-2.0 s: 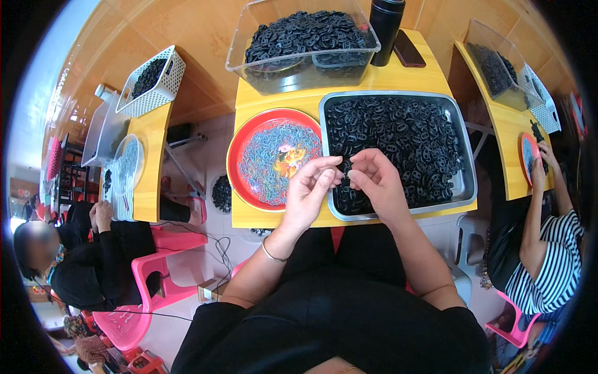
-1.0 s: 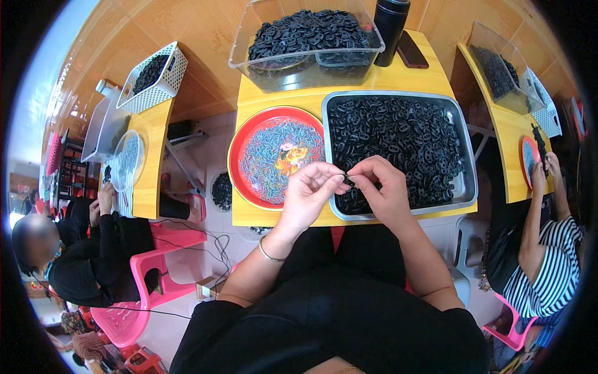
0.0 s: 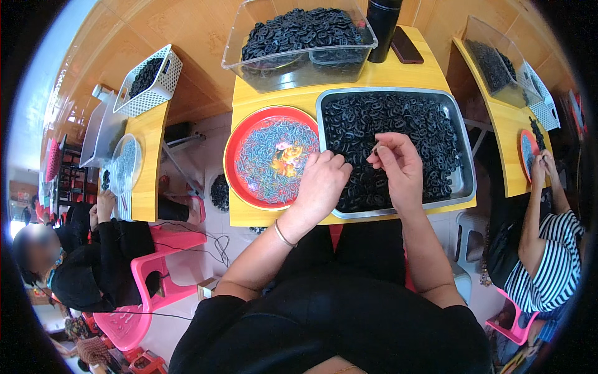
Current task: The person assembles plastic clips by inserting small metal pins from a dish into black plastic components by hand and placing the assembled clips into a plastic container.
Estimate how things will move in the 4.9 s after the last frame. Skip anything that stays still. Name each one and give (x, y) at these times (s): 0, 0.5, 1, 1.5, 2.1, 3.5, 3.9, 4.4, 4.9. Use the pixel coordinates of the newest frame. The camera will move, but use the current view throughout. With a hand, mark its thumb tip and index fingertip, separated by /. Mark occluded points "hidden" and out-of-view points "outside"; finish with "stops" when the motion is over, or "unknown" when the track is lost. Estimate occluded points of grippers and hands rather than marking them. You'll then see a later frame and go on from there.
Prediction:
black plastic clip piece: (376, 148) (363, 156) (350, 166) (346, 172) (345, 174) (342, 181) (342, 197) (338, 195) (339, 175)
black plastic clip piece: hidden (347, 172) (338, 173) (337, 174) (339, 175) (339, 181) (341, 198) (336, 196) (337, 176)
left hand: (345, 179)/(350, 169) (346, 174)/(352, 165) (336, 174)/(337, 163) (336, 178)/(336, 162) (339, 181)/(341, 162) (335, 179)/(339, 158) (339, 192)/(340, 166) (335, 190)/(337, 163) (333, 168)/(335, 144)
right hand: (383, 146)/(381, 134) (372, 159)/(368, 145) (360, 169)/(353, 156) (356, 174)/(352, 162) (356, 174)/(353, 166) (350, 190)/(346, 167) (345, 206)/(343, 188) (341, 204)/(338, 184) (346, 196)/(344, 166)

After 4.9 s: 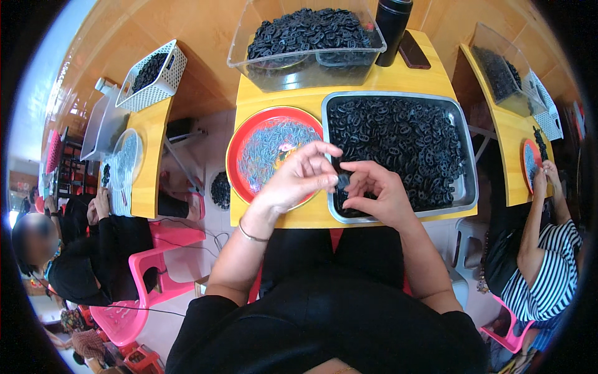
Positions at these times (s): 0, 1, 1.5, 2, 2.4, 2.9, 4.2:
small metal pin: hidden hidden hidden (304, 164) (323, 173) (340, 179) hidden
left hand: (336, 172)/(339, 148) (287, 166)/(288, 162) (288, 168)/(283, 167) (301, 167)/(300, 163) (318, 174)/(321, 167) (334, 178)/(335, 172) unknown
right hand: (349, 201)/(347, 170) (367, 175)/(363, 166) (371, 171)/(366, 164) (362, 176)/(360, 171) (353, 177)/(349, 172) (364, 174)/(359, 165) (358, 180)/(354, 169)

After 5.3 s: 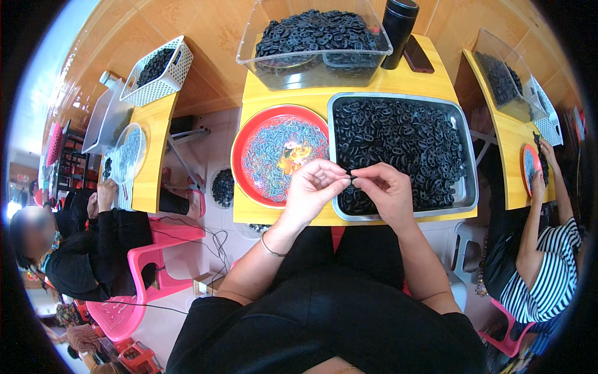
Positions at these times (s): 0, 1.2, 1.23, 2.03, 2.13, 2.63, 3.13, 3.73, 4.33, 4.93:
small metal pin: (350, 179) (347, 174) (347, 173) (309, 161) (304, 159) (283, 153) hidden hidden hidden hidden
black plastic clip piece: (353, 177) (353, 175) (352, 174) (369, 174) (369, 170) (376, 163) (371, 170) (370, 171) (363, 174) (353, 181)
small metal pin: hidden hidden hidden hidden hidden hidden hidden hidden (322, 166) (348, 178)
left hand: (347, 180)/(344, 170) (344, 172)/(346, 174) (343, 171)/(345, 174) (358, 179)/(357, 175) (356, 178)/(354, 173) (279, 152)/(275, 154) (286, 166)/(286, 162) (290, 163)/(288, 161) (319, 165)/(323, 159) (344, 176)/(342, 167)
right hand: (360, 179)/(358, 170) (364, 176)/(359, 167) (363, 176)/(359, 166) (371, 174)/(369, 166) (375, 171)/(373, 165) (383, 161)/(380, 153) (377, 169)/(377, 163) (375, 170)/(375, 162) (369, 173)/(368, 166) (363, 180)/(362, 170)

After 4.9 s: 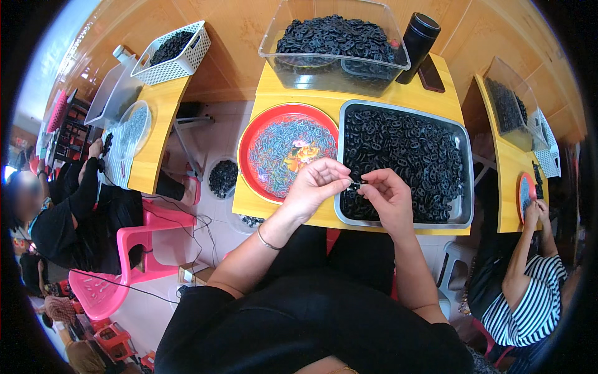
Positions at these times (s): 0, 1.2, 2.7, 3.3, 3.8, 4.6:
black plastic clip piece: (357, 185) (379, 172) (364, 180) stops
right hand: (367, 185)/(367, 176) (386, 175)/(387, 165) (372, 182)/(372, 174) stops

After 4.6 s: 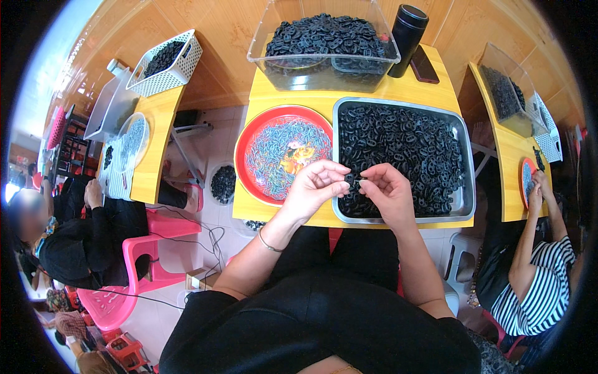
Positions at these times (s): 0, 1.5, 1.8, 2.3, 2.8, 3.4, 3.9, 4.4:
black plastic clip piece: (358, 179) (357, 180) (356, 181) (357, 183) (356, 185) (353, 191) (352, 203) (340, 157)
black plastic clip piece: (349, 179) (350, 180) (351, 181) (352, 183) (352, 185) (350, 191) (350, 203) (339, 157)
left hand: (346, 182)/(349, 168) (349, 186)/(349, 171) (350, 187)/(351, 171) (350, 189)/(352, 174) (350, 191)/(352, 177) (348, 188)/(351, 177) (348, 198)/(349, 180) (337, 156)/(342, 144)
right hand: (365, 181)/(367, 173) (363, 185)/(365, 176) (363, 185)/(366, 175) (364, 185)/(366, 178) (363, 188)/(366, 180) (357, 201)/(355, 175) (352, 211)/(353, 195) (364, 189)/(361, 172)

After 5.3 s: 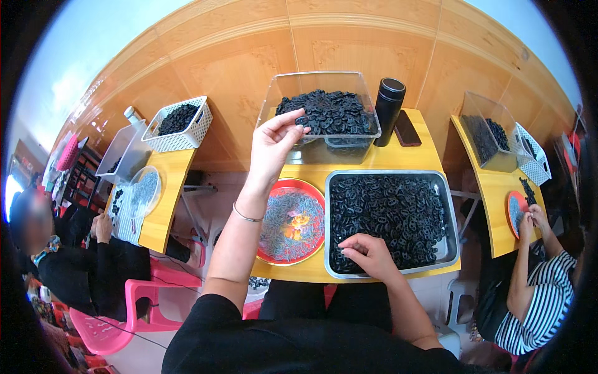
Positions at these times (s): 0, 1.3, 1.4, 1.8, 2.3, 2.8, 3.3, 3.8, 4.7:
small metal pin: hidden hidden hidden hidden hidden hidden (306, 228) (318, 233) (326, 237)
left hand: (304, 126)/(304, 109) (305, 132)/(304, 115) (302, 121)/(299, 103) (301, 109)/(300, 104) (287, 227)/(290, 220) (291, 227)/(288, 225) (306, 228)/(302, 229) (317, 232)/(318, 228) (324, 237)/(323, 229)
right hand: (348, 249)/(346, 244) (342, 253)/(340, 249) (343, 253)/(340, 247) (339, 258)/(337, 252) (338, 278)/(335, 264) (340, 276)/(338, 262) (360, 236)/(358, 230) (347, 233)/(345, 231) (344, 232)/(345, 228)

